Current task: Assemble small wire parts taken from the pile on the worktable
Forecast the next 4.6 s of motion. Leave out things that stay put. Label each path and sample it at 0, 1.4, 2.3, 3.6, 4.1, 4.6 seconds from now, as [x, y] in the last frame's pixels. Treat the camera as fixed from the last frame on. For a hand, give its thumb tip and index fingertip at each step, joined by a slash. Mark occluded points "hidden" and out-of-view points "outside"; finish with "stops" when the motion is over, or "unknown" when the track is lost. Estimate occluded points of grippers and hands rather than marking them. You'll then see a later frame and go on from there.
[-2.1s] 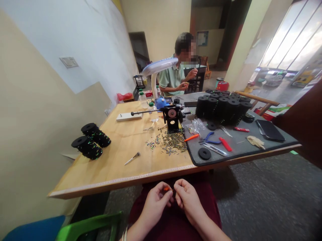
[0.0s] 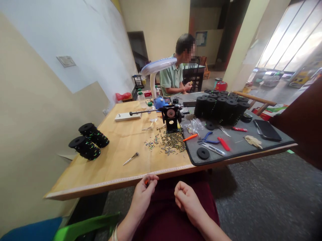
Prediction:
orange-tipped wire bundle: [147, 181] hidden hidden [128, 146] stops
gray-tipped wire bundle with white stem: [131, 158] [131, 158] [131, 158] [166, 192] [167, 190] [165, 194]
left hand: [158, 179]/[158, 180] [168, 176]/[167, 182] [126, 145]/[129, 143] [169, 189]/[166, 192] [171, 189]/[165, 193] [170, 187]/[168, 190]
right hand: [175, 191]/[177, 194] [167, 177]/[166, 178] [173, 179]/[176, 185] [167, 184]/[172, 190] [168, 186]/[171, 192] [171, 185]/[173, 191]

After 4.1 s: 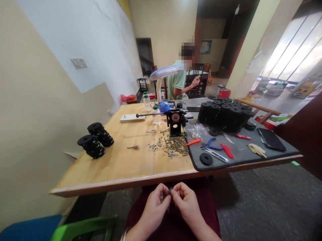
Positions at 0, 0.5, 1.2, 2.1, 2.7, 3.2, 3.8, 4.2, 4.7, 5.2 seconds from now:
gray-tipped wire bundle with white stem: [170, 193] [167, 198] [169, 201] [168, 198] [168, 198] [167, 197] [167, 195] [168, 200] [168, 199] [169, 197]
left hand: [174, 193]/[168, 197] [173, 191]/[170, 194] [175, 194]/[171, 198] [173, 190]/[169, 194] [172, 190]/[169, 193] [172, 189]/[169, 193] [174, 194]/[172, 198] [176, 195]/[173, 199] [177, 199]/[175, 202] [175, 202]/[175, 202]
right hand: [170, 189]/[174, 196] [174, 188]/[176, 196] [173, 190]/[176, 197] [172, 190]/[175, 196] [173, 190]/[177, 199] [171, 194]/[176, 201] [173, 190]/[175, 195] [177, 187]/[179, 194] stops

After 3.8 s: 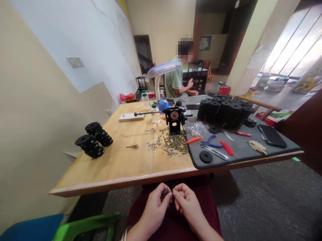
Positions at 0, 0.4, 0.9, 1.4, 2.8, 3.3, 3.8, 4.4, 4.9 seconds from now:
gray-tipped wire bundle with white stem: [166, 193] [168, 199] [168, 197] [169, 196] [168, 194] [165, 189] [158, 183] [163, 188] [163, 188]
left hand: [173, 193]/[172, 196] [175, 194]/[172, 198] [176, 197]/[174, 200] [175, 201]/[174, 201] [173, 199]/[173, 200] [172, 191]/[173, 190] [163, 182]/[166, 183] [175, 189]/[174, 191] [175, 188]/[173, 193]
right hand: [172, 188]/[174, 194] [176, 185]/[178, 192] [177, 186]/[180, 193] [177, 186]/[179, 194] [177, 187]/[180, 193] [173, 193]/[176, 197] [179, 199]/[182, 202] [175, 194]/[180, 201] [176, 187]/[172, 188]

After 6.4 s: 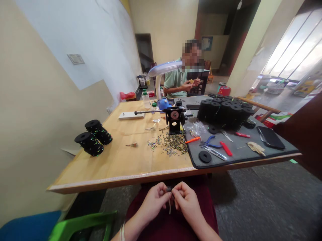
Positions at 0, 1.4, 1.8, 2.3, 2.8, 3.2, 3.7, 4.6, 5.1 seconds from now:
gray-tipped wire bundle with white stem: [170, 195] [166, 193] [166, 193] [166, 192] [168, 195] [167, 192] [164, 186] [162, 188] [161, 183]
left hand: [174, 192]/[167, 195] [172, 187]/[170, 190] [173, 187]/[169, 190] [173, 190]/[170, 193] [173, 194]/[172, 196] [172, 193]/[172, 197] [170, 186]/[172, 188] [175, 188]/[174, 191] [173, 183]/[171, 189]
right hand: [172, 188]/[175, 195] [172, 189]/[176, 197] [172, 189]/[175, 197] [172, 187]/[175, 194] [177, 183]/[178, 191] [175, 185]/[177, 192] [172, 198]/[175, 200] [174, 191]/[176, 197] [176, 182]/[172, 184]

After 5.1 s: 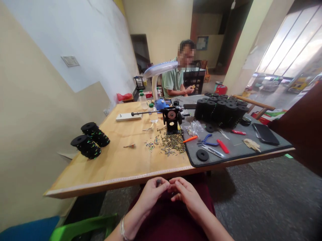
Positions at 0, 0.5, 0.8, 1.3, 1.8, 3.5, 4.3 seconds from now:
gray-tipped wire bundle with white stem: [159, 183] [159, 177] [168, 194] [164, 190] [163, 188] [135, 155] [135, 155]
left hand: [171, 183]/[170, 188] [170, 177]/[170, 179] [181, 197]/[182, 196] [177, 188]/[175, 186] [177, 185]/[174, 191] [171, 147]/[169, 144] [171, 170]/[171, 170]
right hand: [174, 181]/[171, 183] [173, 178]/[177, 185] [177, 174]/[178, 180] [176, 175]/[177, 178] [174, 176]/[174, 179] [184, 184]/[186, 190] [180, 187]/[181, 193]

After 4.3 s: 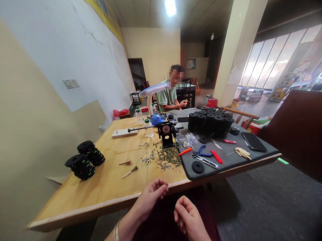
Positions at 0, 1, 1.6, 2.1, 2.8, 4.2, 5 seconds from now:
tiny metal wire part: [167, 185] [166, 202] [166, 202] [166, 201] [166, 201] [165, 199] [168, 206]
left hand: [167, 184]/[167, 185] [166, 199]/[168, 201] [166, 199]/[168, 202] [166, 199]/[168, 202] [166, 198]/[168, 201] [166, 196]/[166, 199] [150, 183]/[148, 183]
right hand: [176, 201]/[178, 209] [165, 207]/[169, 216] [166, 207]/[170, 216] [166, 207]/[170, 216] [166, 207]/[170, 216] [166, 202]/[169, 210] [169, 202]/[169, 209]

